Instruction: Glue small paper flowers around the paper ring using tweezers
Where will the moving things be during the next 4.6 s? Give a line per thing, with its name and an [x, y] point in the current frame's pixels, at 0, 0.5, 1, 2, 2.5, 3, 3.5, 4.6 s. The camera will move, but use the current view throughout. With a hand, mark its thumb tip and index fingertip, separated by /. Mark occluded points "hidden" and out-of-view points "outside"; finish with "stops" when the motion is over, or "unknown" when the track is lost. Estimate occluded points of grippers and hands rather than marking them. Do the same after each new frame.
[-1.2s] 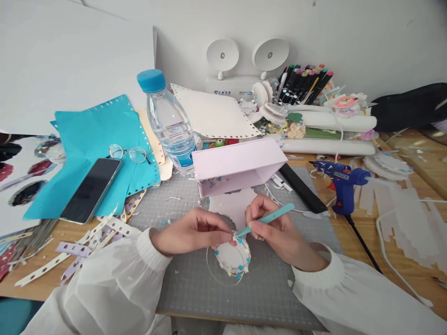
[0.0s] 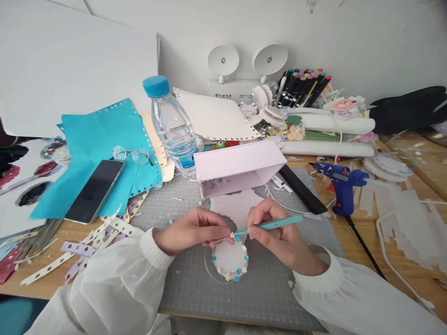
teal tweezers: [269, 225] [270, 226] [277, 216] [227, 238] [200, 253] [202, 258] stops
blue hot glue gun: [343, 181] [343, 181] [343, 181] [343, 181] [343, 181] [367, 171] [287, 209] [285, 213]
small white paper flower: [232, 234] [232, 233] [239, 222] [215, 207] [220, 209] [227, 216] [227, 219] [228, 219]
left hand: [233, 232]/[234, 244] [232, 229]/[234, 243] [235, 232]/[236, 244] [224, 217]/[223, 236] [221, 218]/[213, 241] [227, 227]/[215, 249] [228, 230]/[212, 250] [228, 232]/[209, 250]
right hand: [252, 228]/[259, 226] [252, 226]/[259, 227] [263, 215]/[270, 216] [235, 244]/[222, 254] [339, 193]/[358, 191] [333, 175]/[349, 172] [276, 218]/[284, 202] [271, 218]/[280, 207]

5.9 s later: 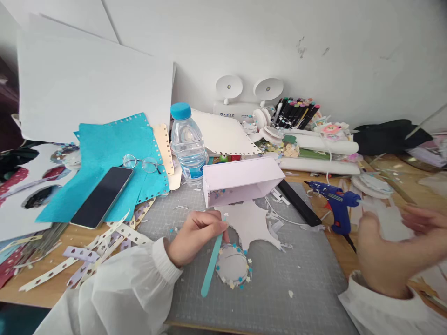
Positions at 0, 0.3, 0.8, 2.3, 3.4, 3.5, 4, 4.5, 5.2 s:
teal tweezers: [213, 260] [216, 255] hidden [270, 226] [269, 229] [269, 228] [266, 227] [272, 215] [281, 211]
small white paper flower: [226, 215] [223, 212] hidden [242, 242] [243, 242] [243, 242] [241, 244] hidden hidden
left hand: [227, 223]/[228, 243] [225, 217]/[223, 239] [222, 211]/[227, 232] [238, 242]/[233, 251] [237, 242]/[234, 250] [236, 242]/[234, 250] [236, 242]/[234, 250] [236, 242]/[232, 251] [220, 272]/[213, 278]
right hand: [362, 215]/[409, 200] [251, 242]/[239, 241] [253, 227]/[252, 229] [260, 230]/[263, 231] [258, 235]/[260, 234] [258, 234]/[261, 234] [259, 233]/[259, 233] [267, 219]/[267, 216] [274, 207]/[280, 212]

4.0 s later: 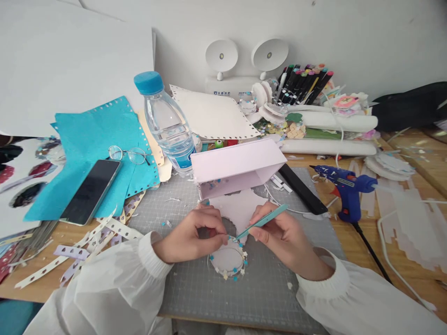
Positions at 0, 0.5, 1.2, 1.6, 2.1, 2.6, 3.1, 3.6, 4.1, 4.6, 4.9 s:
teal tweezers: [262, 221] [269, 208] [279, 202] [276, 207] [267, 210] [259, 210] [248, 216] [252, 216] [249, 219] [250, 222] [254, 218]
ring decorated with paper flowers: [227, 258] [228, 257] [230, 258] [227, 243] [230, 250] [235, 254] stops
left hand: [229, 237]/[227, 246] [229, 237]/[225, 247] [211, 271]/[204, 275] [219, 233]/[216, 242] [221, 238]/[209, 245] [227, 232]/[225, 244] [213, 210]/[204, 231] [210, 208]/[205, 229] [208, 206]/[205, 226] [208, 205]/[206, 227] [210, 205]/[209, 224]
right hand: [253, 228]/[253, 228] [263, 212]/[263, 209] [271, 199]/[278, 204] [266, 203]/[273, 208] [254, 209]/[264, 210] [246, 210]/[255, 214] [235, 217]/[242, 219] [242, 215]/[249, 219] [238, 223]/[243, 223] [241, 220]/[248, 226] [243, 219]/[251, 222]

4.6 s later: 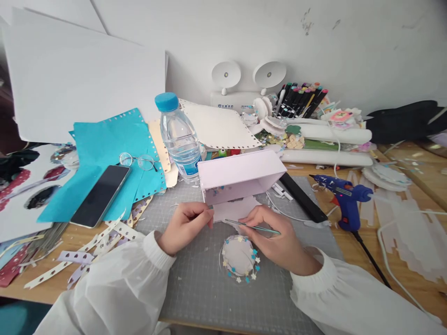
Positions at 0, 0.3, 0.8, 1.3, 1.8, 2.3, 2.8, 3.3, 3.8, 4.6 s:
teal tweezers: [254, 227] [257, 224] [253, 230] [257, 217] [256, 224] [264, 217] [278, 221] [271, 233] [272, 232] [271, 228]
left hand: [214, 210]/[211, 231] [215, 210]/[214, 229] [216, 211]/[215, 230] [215, 210]/[221, 215] [216, 214]/[222, 213] [225, 224]/[228, 219] [223, 213]/[225, 215] [228, 225]/[230, 226] [229, 229]/[232, 228] [230, 230]/[233, 229]
right hand: [244, 226]/[251, 231] [247, 225]/[254, 228] [242, 228]/[249, 234] [247, 216]/[253, 217] [247, 223]/[253, 228] [251, 216]/[262, 220] [267, 218]/[278, 218] [258, 235]/[269, 235] [260, 232]/[274, 234] [263, 228]/[275, 231]

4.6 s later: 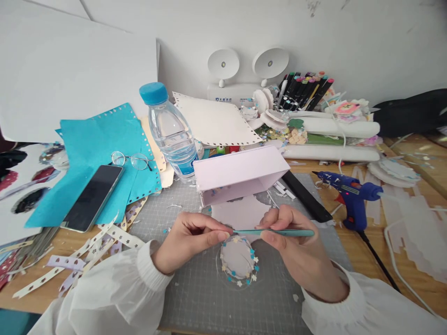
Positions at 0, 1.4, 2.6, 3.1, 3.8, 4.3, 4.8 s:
teal tweezers: [274, 233] [228, 248] [199, 276] [200, 280] [202, 289] stops
blue hot glue gun: [352, 193] [352, 193] [352, 191] [381, 196] [294, 228] [290, 230] [290, 229]
small white paper flower: [233, 232] [217, 226] [218, 221] [220, 224] [226, 237] stops
left hand: [229, 234]/[232, 233] [231, 252]/[231, 266] [220, 237]/[211, 264] [223, 242]/[212, 267] [229, 256]/[208, 280] stops
right hand: [265, 233]/[278, 235] [249, 279]/[240, 298] [339, 199]/[352, 201] [328, 203]/[341, 215] [275, 228]/[278, 228] stops

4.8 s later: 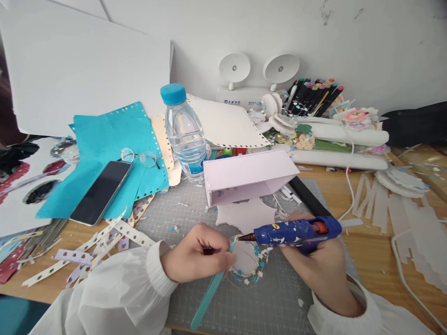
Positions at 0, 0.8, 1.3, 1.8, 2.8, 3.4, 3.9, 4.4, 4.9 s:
teal tweezers: [211, 288] [212, 288] [213, 286] [215, 283] [302, 218] [284, 232] stops
blue hot glue gun: [299, 233] [353, 228] [365, 222] [381, 213] stops
ring decorated with paper flowers: [248, 262] [248, 262] [248, 262] [248, 262] [247, 263] [242, 270] stops
small white paper flower: [236, 238] [236, 238] [235, 234] [229, 225] [257, 218] [245, 247] stops
left hand: [239, 259]/[214, 278] [238, 255]/[210, 272] [240, 253]/[214, 271] [233, 240]/[228, 268] [234, 263]/[224, 276] [242, 249]/[223, 262] [241, 248]/[221, 261] [238, 252]/[221, 263] [239, 252]/[220, 263]
right hand: [281, 231]/[284, 231] [311, 218]/[329, 223] unknown

